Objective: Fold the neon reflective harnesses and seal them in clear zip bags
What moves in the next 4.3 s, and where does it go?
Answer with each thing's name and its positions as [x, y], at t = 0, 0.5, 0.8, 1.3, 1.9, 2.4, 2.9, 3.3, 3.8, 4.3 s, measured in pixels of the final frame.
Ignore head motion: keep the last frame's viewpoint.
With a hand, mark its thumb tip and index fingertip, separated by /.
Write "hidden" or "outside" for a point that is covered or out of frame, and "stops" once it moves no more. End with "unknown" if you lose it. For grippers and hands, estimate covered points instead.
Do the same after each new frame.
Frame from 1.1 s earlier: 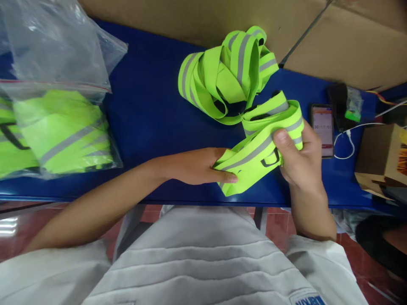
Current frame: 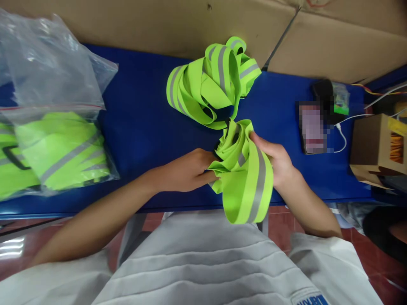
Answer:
neon reflective harness: [243, 168] [233, 155] [237, 154] [242, 138] [239, 144] [230, 138] [236, 151] [254, 147] [240, 148] [238, 148]
empty clear zip bag: [54, 66] [54, 66] [54, 66] [54, 66] [54, 66] [54, 66] [54, 66] [54, 66] [54, 66] outside
left hand: [226, 174]/[215, 181] [225, 165]/[211, 175] [231, 168]/[215, 178] [234, 164]/[226, 157] [236, 163]/[236, 134] [233, 155]/[232, 130] [234, 171]/[232, 149] [225, 165]/[228, 138] [82, 105]/[81, 107] [80, 102]/[80, 94]
right hand: [249, 133]/[234, 140] [263, 136]/[237, 126] [230, 196]/[225, 126] [236, 149]/[236, 130] [245, 144]/[255, 102] [258, 130]/[243, 108] [232, 174]/[225, 139] [237, 156]/[238, 128] [229, 152]/[231, 128] [226, 152]/[230, 129]

